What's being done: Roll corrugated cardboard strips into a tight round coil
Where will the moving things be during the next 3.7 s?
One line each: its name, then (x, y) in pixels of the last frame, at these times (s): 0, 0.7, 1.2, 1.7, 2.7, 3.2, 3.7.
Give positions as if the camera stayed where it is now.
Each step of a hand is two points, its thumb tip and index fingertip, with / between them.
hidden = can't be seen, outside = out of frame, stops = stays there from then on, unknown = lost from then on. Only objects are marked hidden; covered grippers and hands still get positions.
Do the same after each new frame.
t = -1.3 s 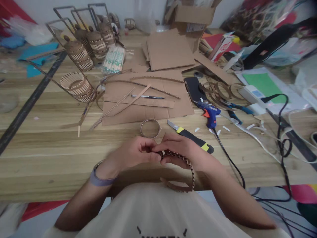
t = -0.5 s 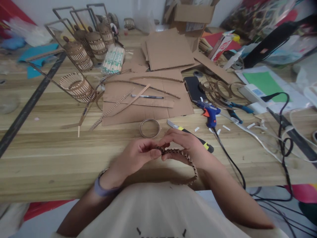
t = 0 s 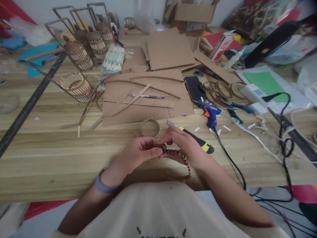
coiled corrugated cardboard strip: (164, 149) (159, 148) (162, 154) (161, 157) (158, 153) (162, 160) (162, 158)
left hand: (167, 151)/(163, 153) (161, 146)/(155, 151) unknown
right hand: (158, 154)/(158, 146) (160, 152)/(162, 153) (157, 163)/(151, 153) (155, 161)/(152, 155) (162, 157)/(163, 158) (159, 162)/(149, 156) (161, 157)/(155, 156)

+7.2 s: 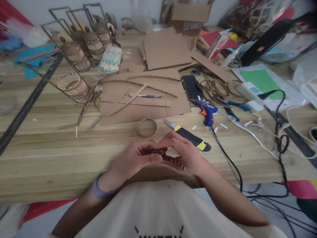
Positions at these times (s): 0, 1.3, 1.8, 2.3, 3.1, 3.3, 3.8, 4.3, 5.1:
coiled corrugated cardboard strip: (158, 153) (159, 163) (158, 146) (155, 148) (142, 149) (142, 148) (151, 153) (150, 152) (151, 149)
cardboard ring: (147, 128) (147, 128) (147, 128) (147, 128) (147, 128) (147, 127) (146, 130) (139, 129) (139, 129)
left hand: (167, 157)/(162, 157) (162, 174)/(161, 171) (152, 150)/(161, 135) (153, 151)/(161, 140) (144, 152)/(150, 144) (140, 151)/(147, 146) (148, 156)/(157, 151) (146, 155)/(156, 147) (146, 149)/(156, 145)
right hand: (158, 157)/(155, 150) (158, 172)/(152, 164) (158, 150)/(153, 145) (155, 151)/(157, 147) (155, 138)/(151, 138) (154, 135)/(151, 134) (158, 137)/(153, 131) (168, 132)/(165, 134) (162, 134)/(151, 126)

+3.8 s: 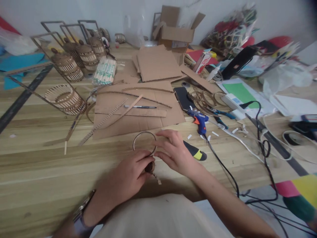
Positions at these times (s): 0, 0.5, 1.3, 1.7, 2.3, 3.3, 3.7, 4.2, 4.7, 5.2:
coiled corrugated cardboard strip: (150, 167) (148, 166) (150, 163) (152, 159) (141, 152) (148, 157) (150, 158) stops
cardboard ring: (145, 143) (138, 142) stops
left hand: (147, 171)/(156, 165) (145, 169)/(155, 160) (144, 163)/(155, 158) (146, 161)/(155, 156) (140, 157)/(144, 149) (150, 160)/(155, 148) (152, 161)/(158, 151) (153, 161)/(160, 150) stops
right hand: (157, 150)/(151, 144) (166, 144)/(164, 146) (160, 147)/(150, 140) (157, 144)/(153, 148) (172, 135)/(168, 130) (156, 154)/(160, 141) (159, 162)/(164, 141) (163, 154)/(162, 151) (159, 155)/(160, 153) (158, 155)/(160, 151)

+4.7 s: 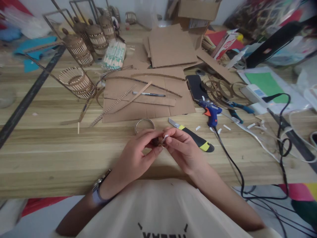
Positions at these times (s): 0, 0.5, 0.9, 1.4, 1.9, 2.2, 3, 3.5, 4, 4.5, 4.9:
coiled corrugated cardboard strip: (158, 141) (158, 142) (159, 144) (158, 145) (159, 146) (159, 144) (156, 135) (158, 140) (156, 137) (156, 138) (155, 134)
small white tape strip: (165, 138) (164, 139) (164, 140) (162, 139) (161, 139) hidden hidden (163, 140) (160, 137) (159, 135) (158, 133)
left hand: (161, 145)/(168, 135) (160, 147)/(166, 137) (158, 150)/(161, 135) (157, 151)/(159, 140) (157, 151)/(158, 144) (154, 147)/(159, 146) (151, 136)/(156, 129) (159, 139)/(155, 136) (156, 135)/(155, 134) (157, 135)/(154, 135) (156, 131)/(154, 134)
right hand: (165, 138)/(166, 137) (165, 138)/(166, 136) (165, 142)/(165, 137) (162, 145)/(160, 138) (162, 145)/(160, 144) (160, 145)/(156, 142) (160, 136)/(155, 131) (155, 145)/(155, 133) (161, 137)/(155, 129) (158, 137)/(152, 130) (159, 137)/(157, 128)

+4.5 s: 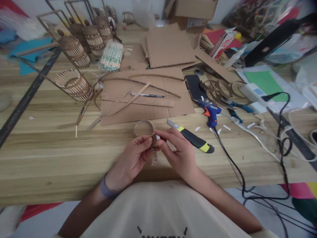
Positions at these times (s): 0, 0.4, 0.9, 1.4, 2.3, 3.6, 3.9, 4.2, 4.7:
coiled corrugated cardboard strip: (155, 141) (154, 137) (154, 137) (155, 139) (156, 140) (162, 148) (162, 147) (162, 149) (158, 140)
small white tape strip: (158, 138) (157, 135) (158, 133) (159, 135) (159, 135) (172, 139) (173, 137) (191, 121) (187, 120)
left hand: (155, 137)/(153, 138) (155, 134)/(153, 137) (157, 135)/(152, 135) (158, 137)/(154, 137) (159, 138)/(155, 138) (163, 147)/(157, 145) (165, 146)/(159, 145) (165, 147)/(158, 147) (162, 138)/(157, 138)
right hand: (157, 140)/(151, 133) (158, 140)/(156, 131) (162, 138)/(159, 141) (164, 138)/(160, 143) (164, 138)/(161, 141) (181, 127)/(180, 132) (179, 137)/(177, 132) (189, 124)/(188, 119) (205, 124)/(201, 121)

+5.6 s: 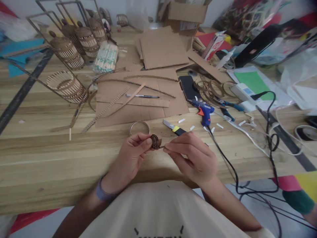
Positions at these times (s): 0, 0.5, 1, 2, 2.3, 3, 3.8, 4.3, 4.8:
coiled corrugated cardboard strip: (155, 141) (159, 148) (160, 157) (145, 149) (139, 146) (147, 148) (138, 138) (130, 135) (129, 130)
long corrugated cardboard strip: (152, 77) (152, 77) (152, 77) (152, 77) (152, 77) (152, 77) (160, 103) (162, 138) (161, 131)
left hand: (156, 139)/(151, 140) (158, 147)/(153, 146) (159, 154)/(155, 155) (146, 151)/(148, 151) (139, 147)/(142, 147) (147, 148)/(150, 149) (137, 139)/(140, 139) (128, 134)/(132, 125) (132, 130)/(134, 130)
right hand: (169, 147)/(161, 149) (164, 147)/(170, 151) (157, 164)/(173, 147) (147, 150)/(150, 150) (142, 114)/(142, 115) (160, 92)/(162, 94) (176, 107)/(175, 112) (180, 140)/(181, 147) (179, 139)/(173, 132)

